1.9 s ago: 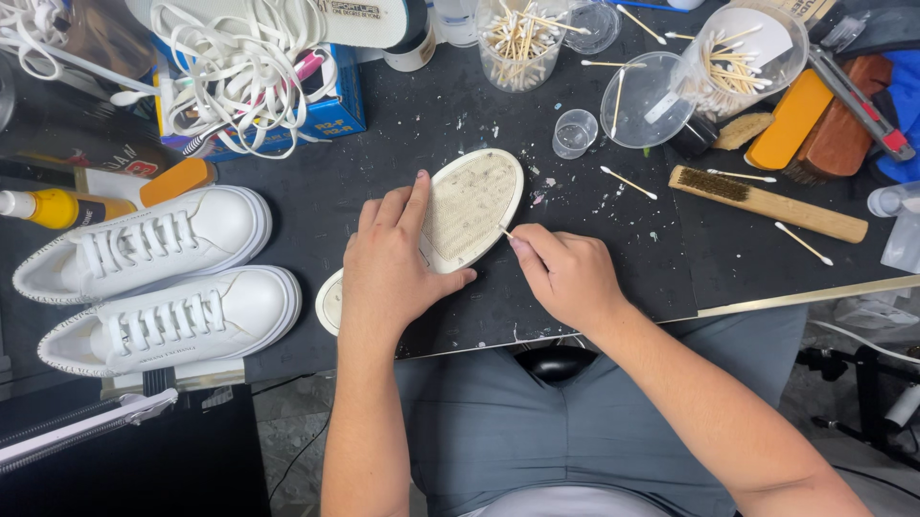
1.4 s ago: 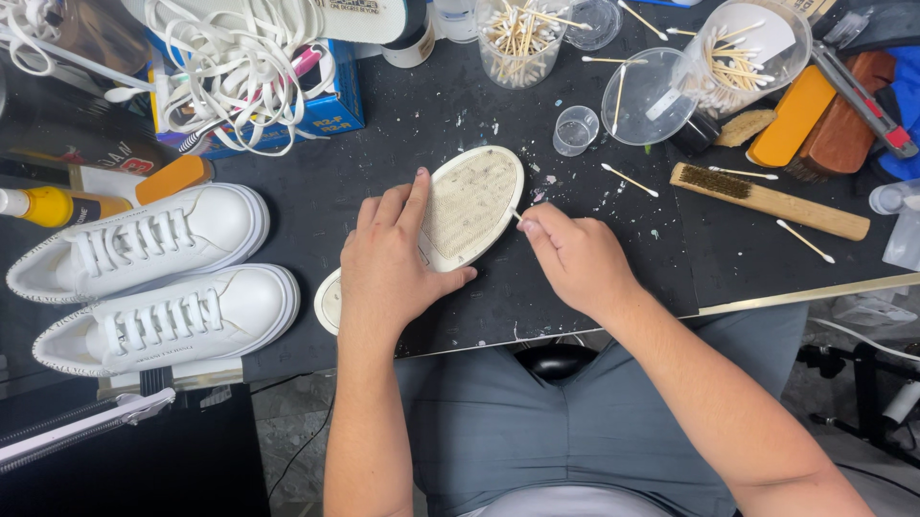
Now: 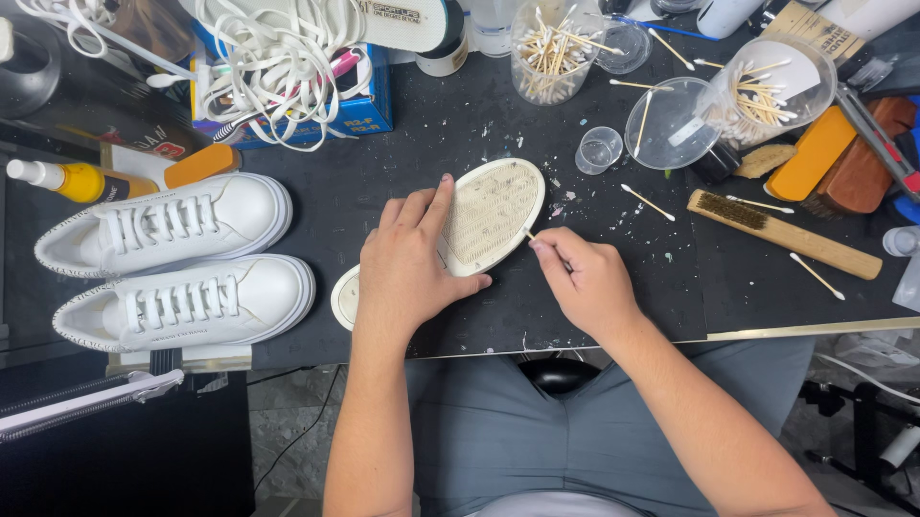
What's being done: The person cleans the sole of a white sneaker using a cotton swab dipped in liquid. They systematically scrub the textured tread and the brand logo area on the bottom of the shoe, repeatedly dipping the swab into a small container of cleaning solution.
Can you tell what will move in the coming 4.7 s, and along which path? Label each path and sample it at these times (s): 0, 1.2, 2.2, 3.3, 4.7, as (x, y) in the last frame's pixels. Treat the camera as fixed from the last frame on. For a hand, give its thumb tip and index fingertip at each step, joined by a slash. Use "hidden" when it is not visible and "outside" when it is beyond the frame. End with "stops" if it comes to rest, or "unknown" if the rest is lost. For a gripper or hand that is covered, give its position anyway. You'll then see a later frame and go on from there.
wooden cotton swab: (538, 243) (528, 265) (637, 183) (609, 141) (531, 260)
left hand: (481, 291)/(446, 177) (482, 291)/(447, 177) (483, 290)/(443, 177) (485, 292)/(448, 178) (479, 292)/(423, 217)
right hand: (539, 248)/(536, 245) (529, 262)/(527, 258) (631, 177)/(633, 155) (607, 137)/(603, 118) (529, 262)/(530, 256)

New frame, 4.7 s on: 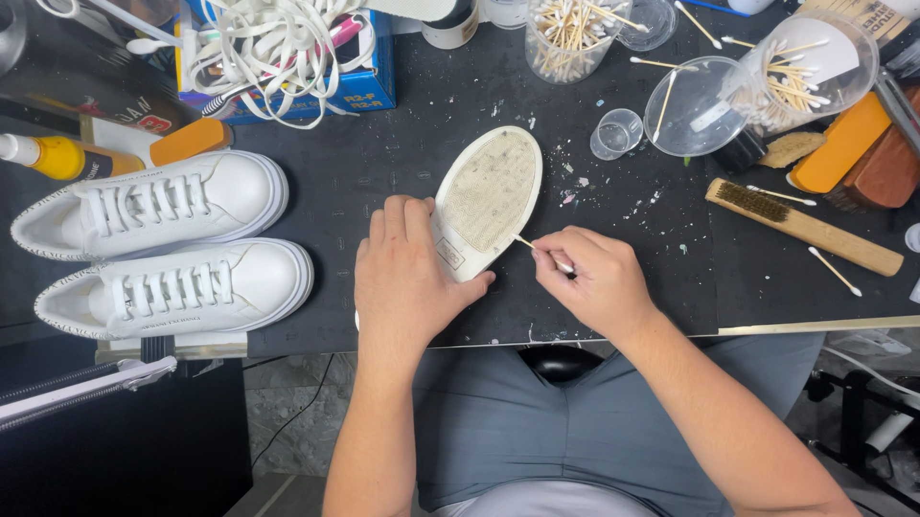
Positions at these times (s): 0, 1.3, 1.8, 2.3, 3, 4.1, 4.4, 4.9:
wooden cotton swab: (542, 253) (541, 243) (553, 231) (525, 254) (511, 267) (519, 256) (505, 268) (506, 264)
right hand: (540, 254)/(541, 248) (536, 242)/(538, 240) (543, 231)/(544, 232) (527, 259)/(530, 259) (513, 262)/(518, 273) (520, 258)/(524, 272) (505, 266)/(512, 284) (506, 265)/(511, 279)

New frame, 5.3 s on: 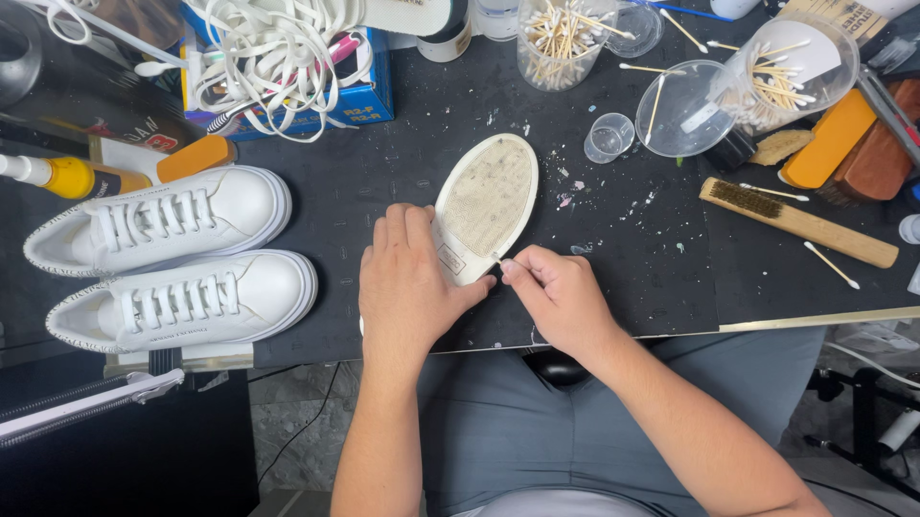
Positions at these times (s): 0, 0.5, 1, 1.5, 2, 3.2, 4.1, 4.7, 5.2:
upturned sneaker with dirty white sole: (460, 241) (459, 242) (444, 248) (404, 234) (390, 263) (406, 173) (431, 155) stops
wooden cotton swab: (506, 264) (500, 269) (540, 267) (556, 231) (523, 241) (465, 186) (494, 188) (492, 217) (478, 244)
left hand: (486, 286)/(430, 217) (489, 286)/(431, 217) (473, 292)/(415, 216) (403, 296)/(370, 215) (413, 244)/(388, 220) (373, 141)/(386, 113) (400, 120)/(412, 87) stops
right hand: (508, 264)/(511, 279) (500, 271)/(509, 288) (540, 268)/(539, 266) (551, 229)/(559, 224) (520, 242)/(529, 242) (473, 193)/(469, 181) (485, 194)/(487, 187) (488, 221)/(491, 215) (461, 251)/(462, 242)

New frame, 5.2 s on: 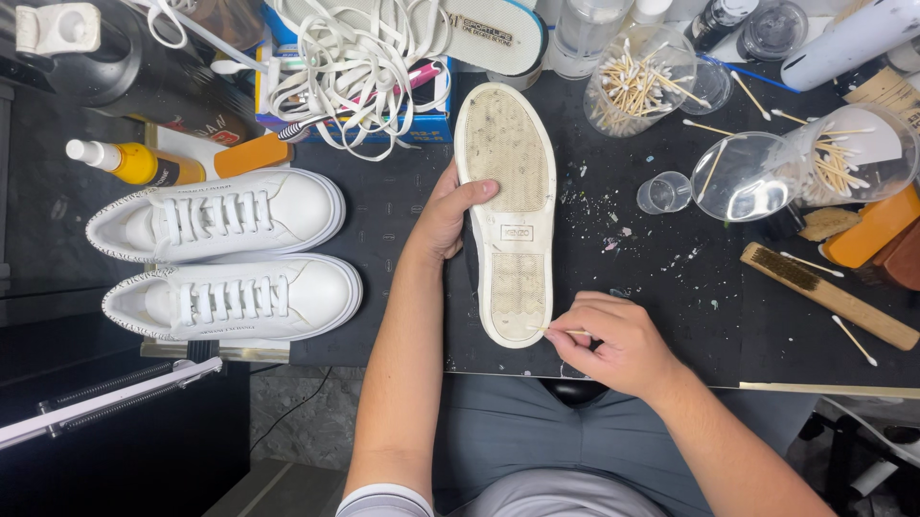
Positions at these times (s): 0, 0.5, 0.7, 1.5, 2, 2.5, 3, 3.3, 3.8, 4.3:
upturned sneaker with dirty white sole: (512, 217) (513, 214) (513, 215) (511, 216) (508, 278) (517, 277) (518, 270) (512, 273) (507, 267) (511, 260)
wooden cotton swab: (566, 332) (516, 316) (518, 312) (516, 322) (687, 254) hidden hidden hidden hidden hidden
wooden cotton swab: (714, 168) (714, 168) (714, 168) (714, 168) (714, 168) (714, 168) (713, 175) (716, 176) (741, 161) (670, 192)
left hand: (493, 185)/(496, 143) (494, 183)/(496, 144) (495, 184)/(497, 144) (491, 183)/(495, 144) (520, 257)/(537, 192) (544, 251)/(528, 175) (484, 278)/(473, 265) (509, 350)/(469, 263) (472, 325)/(476, 243) (472, 314)/(479, 235)
right hand: (547, 334)/(552, 329) (511, 315)/(515, 308) (511, 312)/(517, 307) (523, 326)/(527, 321) (683, 251)/(691, 246) (753, 125)/(751, 114) (729, 182)/(711, 175) (737, 182)/(710, 173) (759, 169)/(758, 161) (671, 193)/(670, 167)

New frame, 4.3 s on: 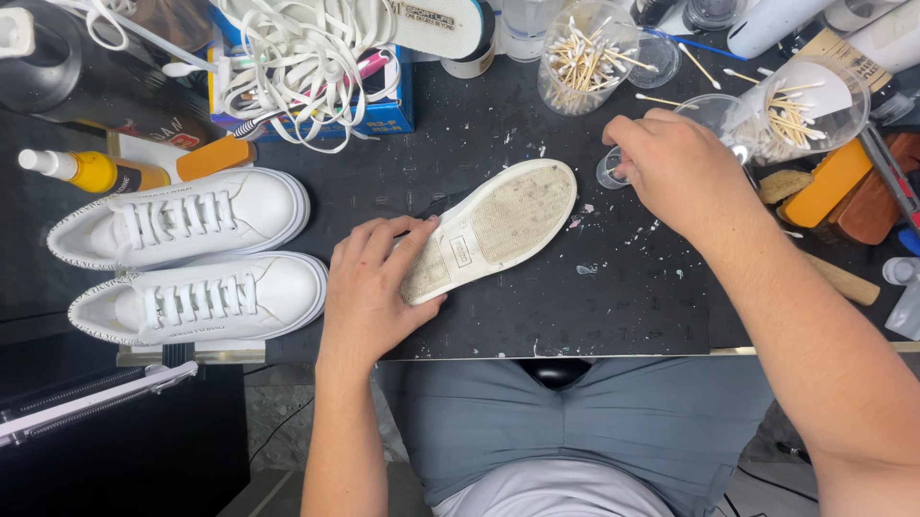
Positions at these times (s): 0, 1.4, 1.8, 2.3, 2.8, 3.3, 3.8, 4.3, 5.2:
wooden cotton swab: (620, 167) (461, 251) (455, 249) (450, 238) (469, 269) (644, 167) (610, 151) (458, 244) (461, 266)
left hand: (436, 301)/(434, 221) (445, 296)/(418, 228) (445, 296)/(416, 226) (445, 296)/(417, 225) (447, 297)/(417, 227) (454, 294)/(425, 224) (452, 292)/(423, 224) stops
right hand: (621, 167)/(617, 142) (480, 248)/(459, 246) (474, 253)/(453, 249) (472, 250)/(452, 242) (495, 271)/(473, 263) (629, 172)/(636, 151) (606, 150)/(617, 138) (477, 247)/(467, 239) (480, 273)/(455, 269)

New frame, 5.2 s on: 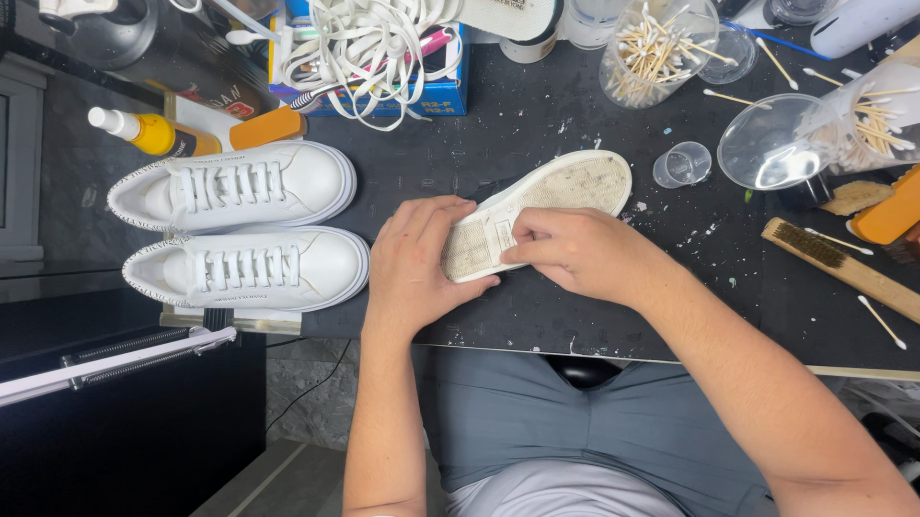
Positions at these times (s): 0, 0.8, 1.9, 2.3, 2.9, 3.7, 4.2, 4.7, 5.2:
wooden cotton swab: (509, 256) (512, 253) (512, 247) (519, 257) (703, 166) (574, 250) (572, 252) (556, 261) (554, 268)
left hand: (491, 283)/(470, 208) (492, 283)/(470, 209) (490, 285)/(469, 210) (493, 283)/(471, 209) (519, 277)/(470, 219) (526, 280)/(475, 212) stops
right hand: (528, 264)/(504, 258) (533, 258)/(511, 252) (535, 259)/(516, 251) (541, 260)/(520, 254) (695, 166)/(695, 148) (568, 258)/(564, 242) (563, 260)/(558, 247) (561, 265)/(558, 250) (563, 268)/(562, 254)

